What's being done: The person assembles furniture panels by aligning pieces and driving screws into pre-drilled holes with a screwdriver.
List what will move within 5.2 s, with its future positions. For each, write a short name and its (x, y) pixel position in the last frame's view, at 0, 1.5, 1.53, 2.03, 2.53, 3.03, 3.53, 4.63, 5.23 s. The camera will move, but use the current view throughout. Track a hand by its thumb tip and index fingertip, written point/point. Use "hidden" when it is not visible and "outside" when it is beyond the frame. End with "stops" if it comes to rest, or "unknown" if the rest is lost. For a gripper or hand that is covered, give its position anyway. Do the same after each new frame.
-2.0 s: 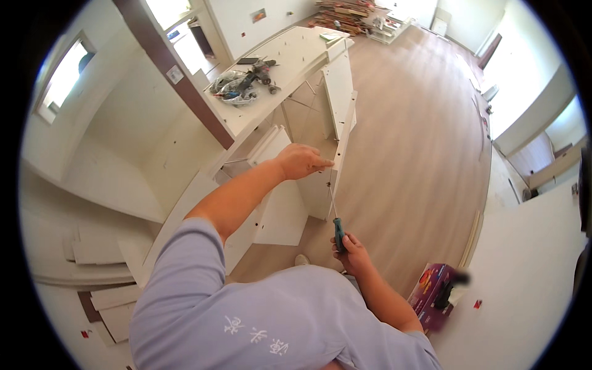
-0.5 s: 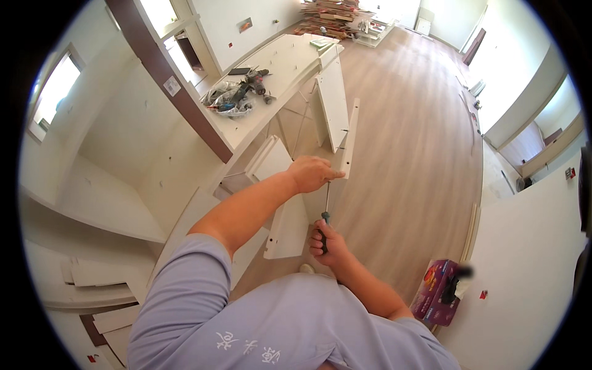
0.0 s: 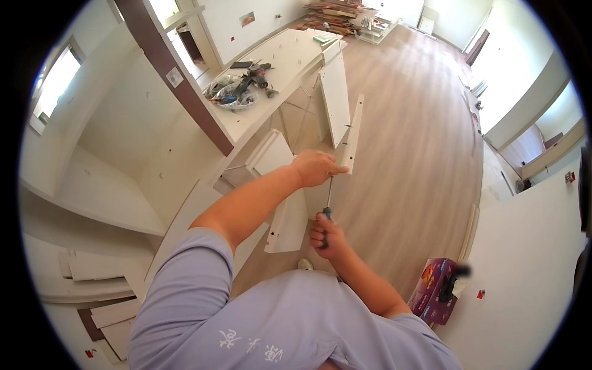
teal-handled screwdriver: (327, 213) (333, 240) (333, 240) (338, 245) (325, 236) (317, 236) (318, 236) (317, 232) (370, 275)
small dark cam lock: hidden (312, 207) (312, 207) (328, 221) (325, 211) (322, 214) hidden hidden hidden
left hand: (333, 171)/(348, 173) (312, 205)/(317, 205) (313, 205)/(317, 205) (307, 223)/(300, 218) (308, 235)/(299, 229) (309, 236)/(302, 228) (309, 237)/(303, 229) (308, 235)/(301, 228) (313, 224)/(303, 219)
right hand: (322, 214)/(321, 219) (331, 255)/(336, 248) (331, 255)/(335, 247) (335, 252)/(335, 247) (324, 238)/(322, 237) (317, 235)/(313, 236) (319, 233)/(314, 235) (320, 228)/(313, 236) (368, 273)/(369, 282)

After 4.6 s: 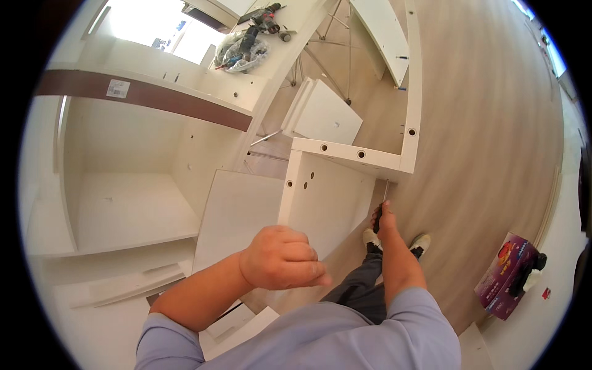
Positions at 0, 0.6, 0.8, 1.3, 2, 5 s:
teal-handled screwdriver: (381, 207) (440, 268) (462, 287) (425, 305) (321, 331) (387, 197)
left hand: (329, 277)/(315, 270) (343, 251)/(327, 242) (335, 244)/(324, 233) (352, 291)/(358, 287) (279, 321)/(279, 314) unknown
right hand: (385, 201)/(376, 212) (438, 265)/(437, 276) (462, 285)/(456, 295) (442, 310)/(443, 310) (316, 342)/(332, 335) (387, 198)/(386, 203)

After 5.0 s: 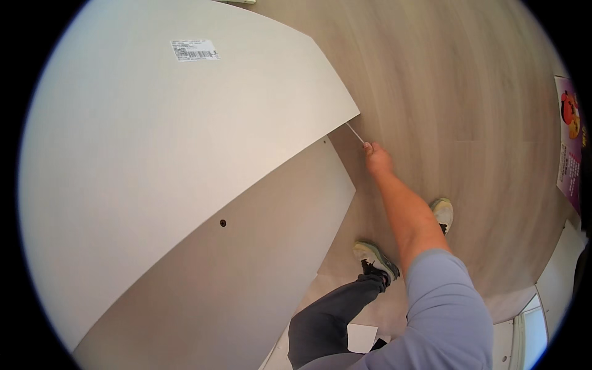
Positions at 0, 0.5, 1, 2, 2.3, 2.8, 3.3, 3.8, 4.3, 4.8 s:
teal-handled screwdriver: (363, 142) (358, 147) (390, 226) hidden hidden hidden hidden (59, 91) (50, 94) (50, 94)
right hand: (364, 144)/(368, 150) (357, 148)/(362, 157) (383, 230)/(394, 228) unknown

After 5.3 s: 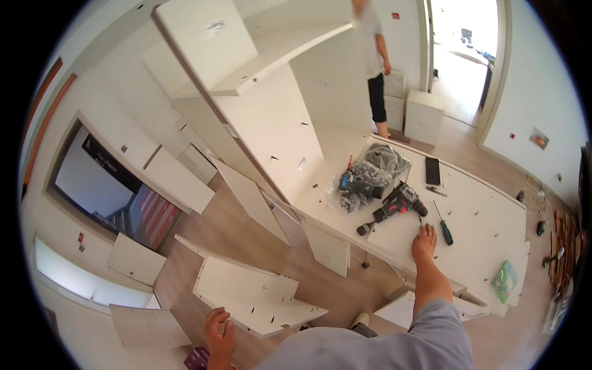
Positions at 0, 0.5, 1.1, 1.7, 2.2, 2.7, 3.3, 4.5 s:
white Z-shaped panel assembly: (245, 291) (245, 291) (232, 290) (241, 269) (249, 270) (237, 267) (246, 259) (245, 264)
handful of dark cam locks: (400, 257) (428, 237) stops
left hand: (230, 323)/(228, 317) (219, 298)/(202, 285) (224, 290)/(210, 272) (239, 295)/(230, 280) (262, 352)/(262, 350) (271, 331)/(272, 328) (277, 355)/(278, 355) (201, 310)/(203, 303)
right hand: (418, 238)/(423, 227) (367, 289)/(367, 279) (261, 333)/(268, 316) (280, 308)/(292, 295) (285, 304)/(292, 292) (276, 306)/(276, 298) (286, 297)/(288, 283) (284, 299)/(287, 288)

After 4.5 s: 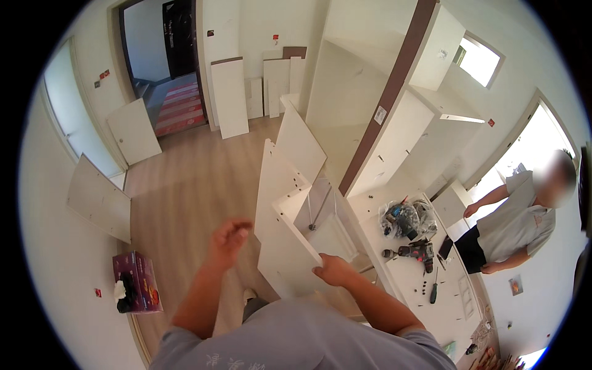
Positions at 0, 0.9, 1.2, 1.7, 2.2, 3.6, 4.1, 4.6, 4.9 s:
white Z-shaped panel assembly: (285, 217) (273, 213) (273, 216) (273, 217) (275, 210) (300, 301) (320, 340) (323, 331) (319, 336)
left hand: (244, 236)/(249, 230) outside outside (268, 279)/(306, 253) (263, 183)/(266, 170) (298, 268)/(302, 257) (319, 314)/(323, 304) (312, 283)/(323, 273) (257, 229)/(268, 215)
right hand: (315, 270)/(318, 262) (296, 274)/(298, 265) (298, 273)/(301, 263) (297, 272)/(299, 261) (298, 277)/(296, 268) outside outside outside (346, 361)/(353, 360)

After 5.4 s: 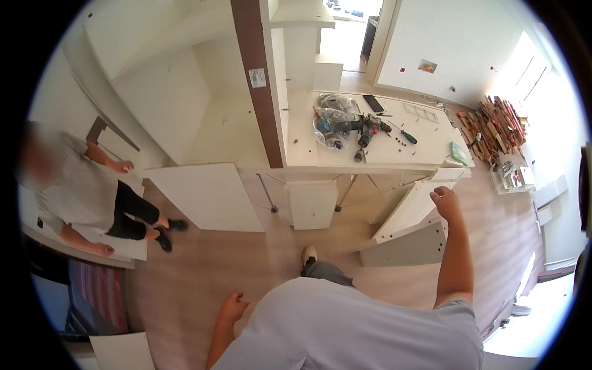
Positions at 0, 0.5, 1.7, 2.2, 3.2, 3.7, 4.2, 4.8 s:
teal-handled screwdriver: (403, 132) (403, 132) (403, 132) (403, 132) (406, 131) (385, 146) (253, 192) (241, 179)
handful of dark cam locks: (401, 142) (401, 142) (391, 146) (356, 154) (251, 181) (237, 173) hidden hidden
left hand: (249, 303)/(241, 295) (229, 260)/(227, 256) (244, 191)/(242, 191) (309, 149)/(321, 161) (251, 179)/(255, 184) (242, 169)/(243, 174) (233, 175)/(237, 177) (220, 159)/(223, 161)
right hand: (432, 194)/(436, 191) (399, 159)/(404, 159) (386, 151)/(388, 150) (322, 160)/(318, 154) (407, 143)/(410, 141) (388, 151)/(395, 150) (254, 198)/(262, 197) (240, 186)/(244, 179)

